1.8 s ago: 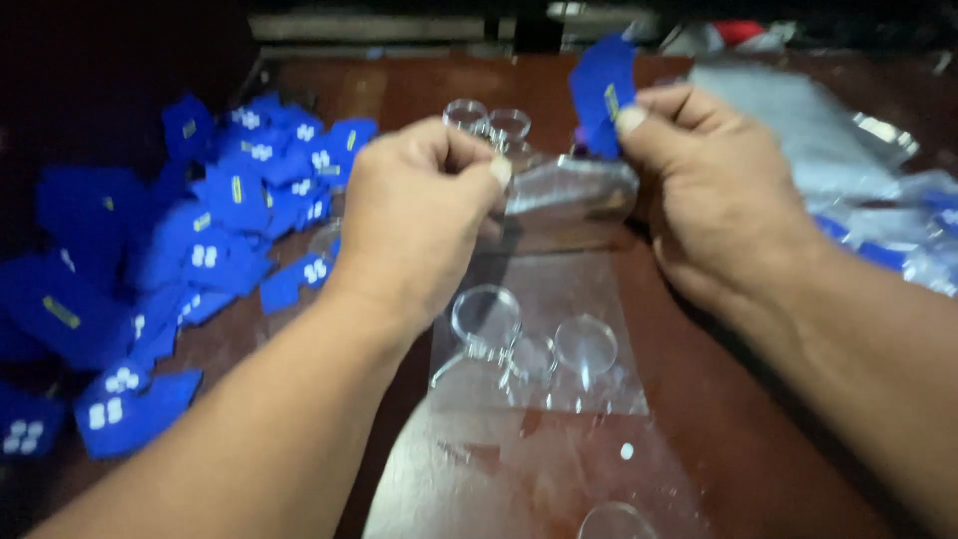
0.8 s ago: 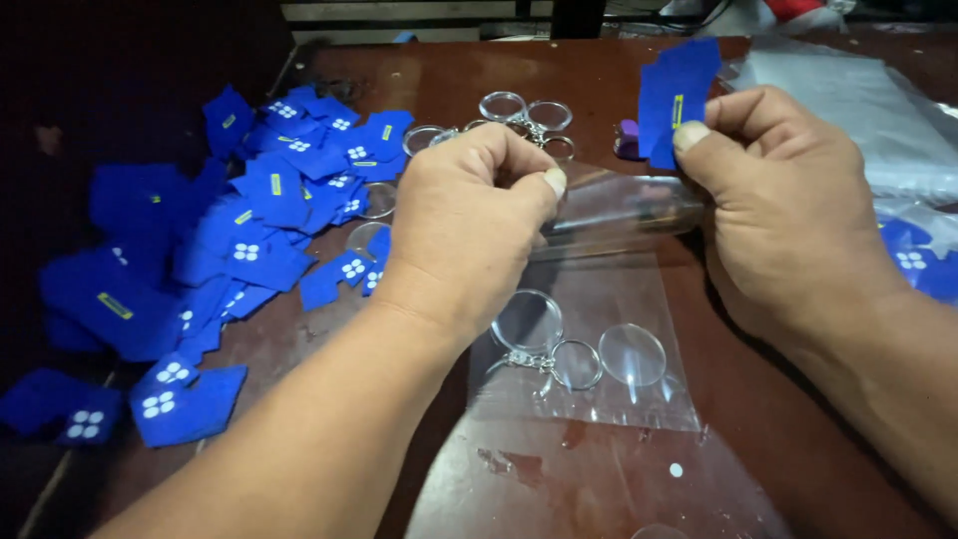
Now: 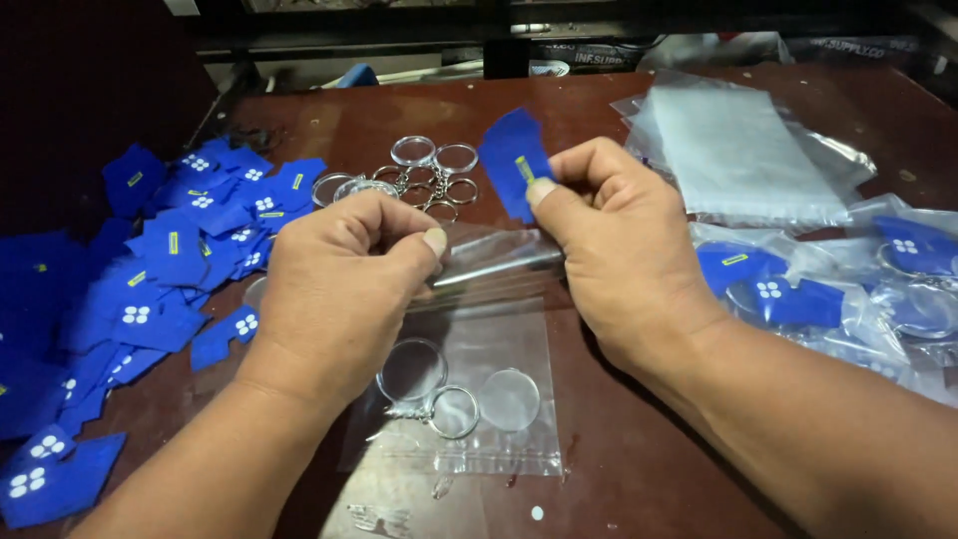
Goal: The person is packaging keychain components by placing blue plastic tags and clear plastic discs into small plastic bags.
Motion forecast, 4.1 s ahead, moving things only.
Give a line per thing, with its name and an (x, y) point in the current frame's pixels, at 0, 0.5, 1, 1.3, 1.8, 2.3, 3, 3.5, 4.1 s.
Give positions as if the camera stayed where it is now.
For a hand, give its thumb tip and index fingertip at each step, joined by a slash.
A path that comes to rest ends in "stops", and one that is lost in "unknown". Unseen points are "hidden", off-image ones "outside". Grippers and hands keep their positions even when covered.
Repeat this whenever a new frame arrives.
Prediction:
blue tag with yellow label: (515, 163) (494, 177) (515, 164) (484, 196) (480, 201) (477, 234) (461, 222) (465, 218) (471, 260)
clear plastic bag containing keyring and disc: (467, 347) (471, 345) (474, 341) (472, 342) (472, 343) (470, 338) (466, 333) (466, 328) (464, 324)
left hand: (434, 241)/(440, 250) (427, 245)/(434, 252) (427, 241)/(434, 252) (426, 237)/(430, 250) (423, 235)/(427, 246) (423, 236)/(430, 244) (422, 227)/(402, 250) (427, 233)/(420, 245) (403, 217)/(397, 236)
right hand: (532, 185)/(535, 191) (515, 189)/(516, 200) (530, 190)/(534, 187) (505, 214)/(501, 208) (509, 208)/(496, 194) (510, 223)/(487, 211) (527, 171)/(505, 172) (503, 202)/(487, 199) (507, 232)/(509, 203)

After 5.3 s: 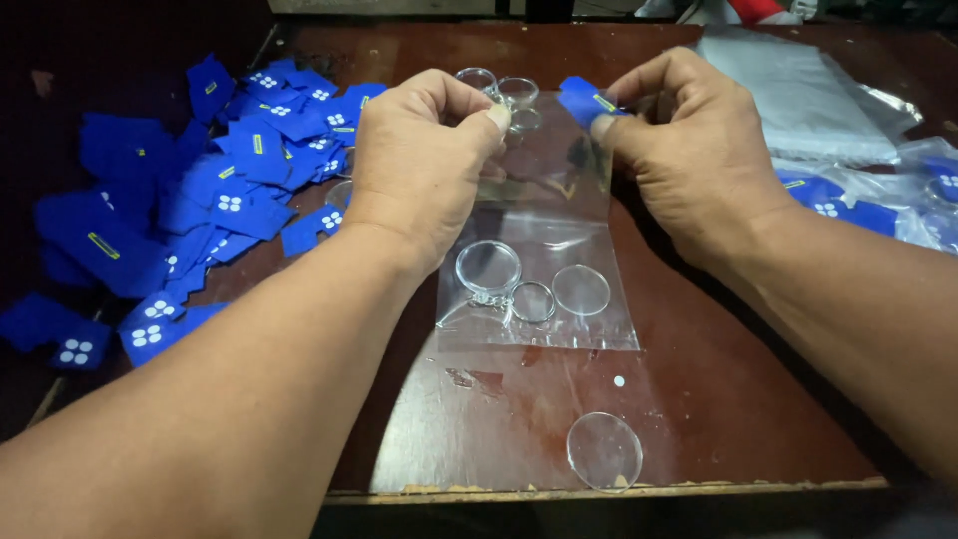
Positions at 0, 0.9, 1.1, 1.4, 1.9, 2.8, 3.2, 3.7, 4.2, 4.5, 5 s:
blue tag with yellow label: (588, 102) (591, 101) (614, 95) (625, 88) (606, 90) (573, 93) (572, 73) (577, 68) (608, 34) (589, 48) (580, 69)
clear plastic bag containing keyring and disc: (539, 232) (534, 231) (539, 229) (540, 229) (539, 232) (543, 236) (540, 231) (539, 235) (548, 214) stops
left hand: (500, 117)/(495, 128) (498, 120)/(493, 134) (503, 121)/(496, 134) (504, 128)/(502, 135) (503, 140)/(493, 152) (509, 133)/(510, 135) (507, 132)/(511, 135) (507, 123)/(513, 128) (529, 94)/(532, 97) (531, 103)/(537, 104) (531, 111)/(533, 115)
right hand: (592, 122)/(614, 107) (606, 124)/(627, 89) (618, 108)/(638, 105) (636, 107)/(639, 97) (606, 119)/(599, 95) (586, 95)/(627, 95) (600, 72)/(603, 91) (607, 67)/(610, 84) (635, 35)/(639, 51) (622, 46)/(618, 64) (608, 60)/(612, 74)

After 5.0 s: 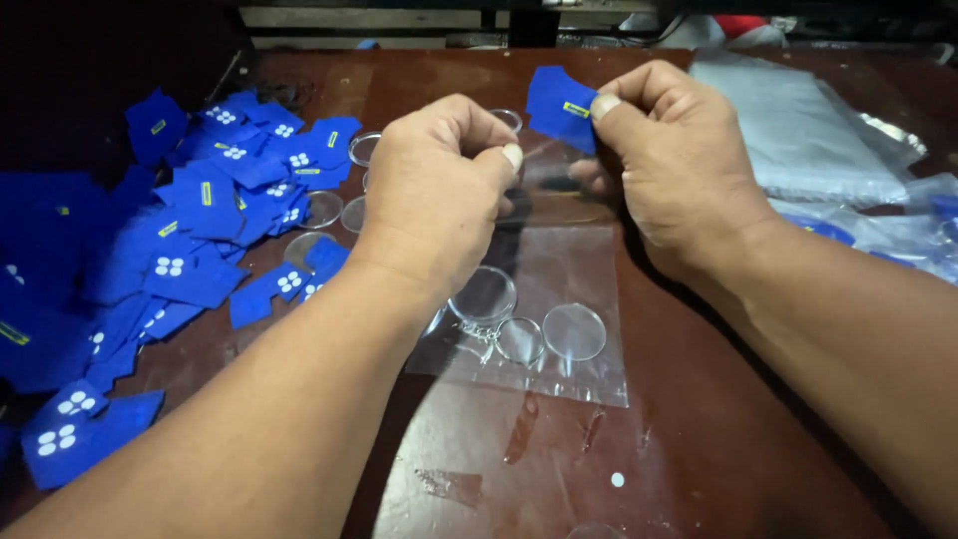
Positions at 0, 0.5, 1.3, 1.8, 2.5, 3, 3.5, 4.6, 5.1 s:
blue tag with yellow label: (564, 108) (573, 104) (571, 109) (575, 110) (585, 108) (584, 111) (582, 116) (588, 115) (578, 123)
left hand: (511, 155)/(513, 160) (506, 157)/(521, 152) (516, 160)/(524, 156) (509, 166)/(525, 156) (511, 167)/(521, 163) (510, 170)/(522, 168) (514, 174)/(521, 168) (510, 178)/(521, 173) (513, 178)/(518, 179)
right hand: (595, 98)/(600, 114) (606, 96)/(606, 113) (597, 102)/(601, 115) (604, 102)/(605, 120) (614, 118)/(615, 123) (614, 114)/(612, 127) (614, 114)/(613, 134) (624, 112)/(617, 137) (610, 117)/(609, 140)

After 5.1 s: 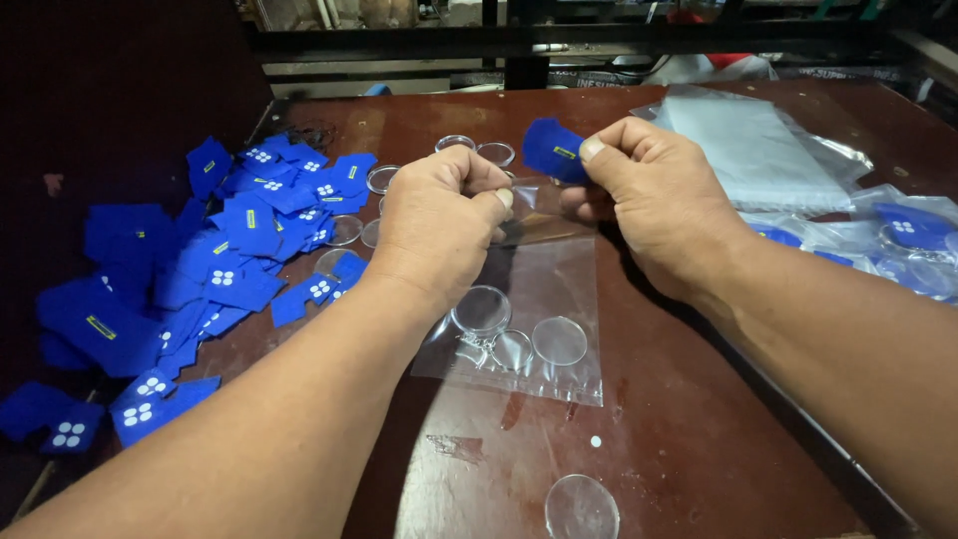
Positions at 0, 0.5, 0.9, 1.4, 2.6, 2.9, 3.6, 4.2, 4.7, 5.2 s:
blue tag with yellow label: (555, 151) (564, 144) (545, 158) (548, 161) (525, 207) (525, 207) (555, 176) (625, 132) (602, 95) (582, 118)
left hand: (504, 198)/(508, 199) (502, 192)/(509, 198) (503, 186)/(508, 200) (502, 191)/(509, 199) (500, 186)/(507, 192) (479, 169)/(481, 165) (486, 183)/(490, 187) (489, 187)/(495, 186) (500, 179)/(490, 205) (500, 185)/(491, 204)
right hand: (584, 146)/(584, 164) (589, 145)/(587, 155) (570, 158)/(574, 171) (575, 153)/(576, 171) (595, 136)/(582, 151) (587, 181)/(573, 165) (569, 185)/(580, 162) (633, 137)/(639, 138) (613, 102)/(632, 100) (604, 123)/(615, 132)

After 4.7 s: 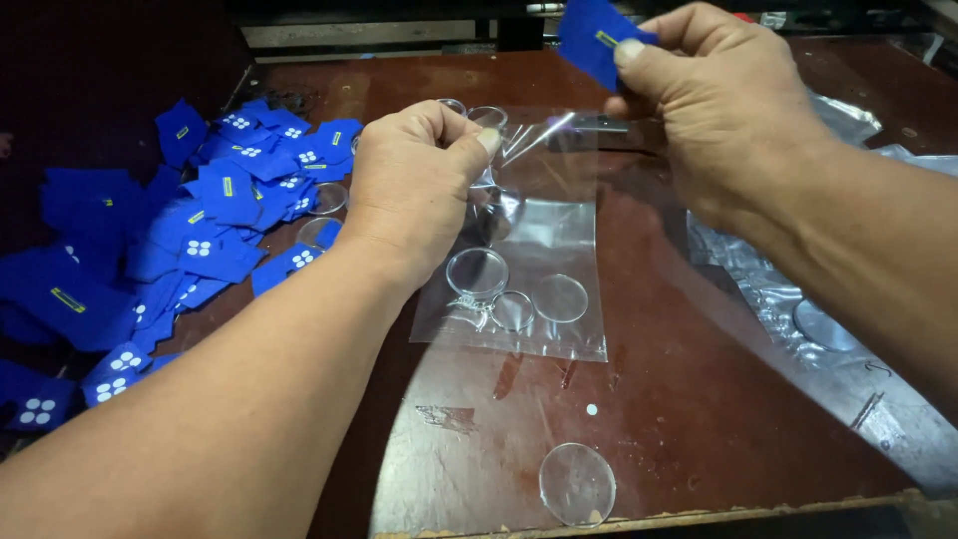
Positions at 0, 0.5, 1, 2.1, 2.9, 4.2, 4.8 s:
blue tag with yellow label: (599, 39) (577, 67) (554, 107) (546, 97) (601, 168) (598, 177) (596, 179)
left hand: (491, 138)/(480, 164) (491, 145)/(481, 164) (492, 141)/(489, 157) (490, 148)/(490, 160) (488, 146)/(488, 160) (487, 149)/(486, 159) (474, 159)/(491, 149)
right hand: (611, 51)/(631, 47) (601, 75)/(612, 84) (577, 103)/(590, 118) (566, 84)/(576, 102) (619, 105)/(606, 111) (604, 177)/(589, 167) (610, 184)/(593, 167)

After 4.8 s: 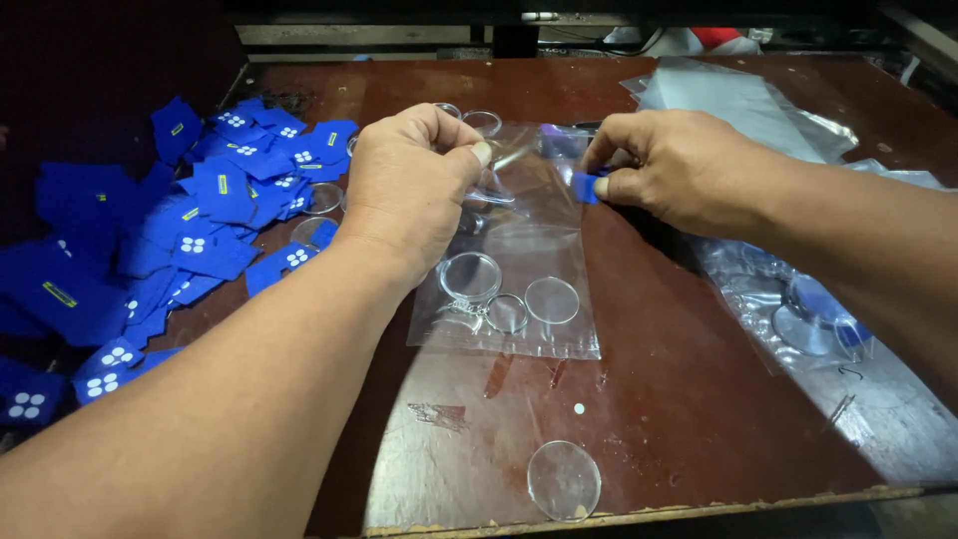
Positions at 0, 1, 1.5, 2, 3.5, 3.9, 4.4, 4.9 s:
blue tag with yellow label: (587, 186) (577, 205) (577, 199) (575, 202) (595, 179) (595, 127) (550, 134) (557, 123)
right hand: (601, 191)/(584, 174) (585, 183)/(579, 174) (601, 170)/(589, 165) (594, 176)/(587, 177) (617, 170)/(620, 174) (612, 115)/(633, 117) (568, 118)/(585, 127) (579, 107)/(590, 114)

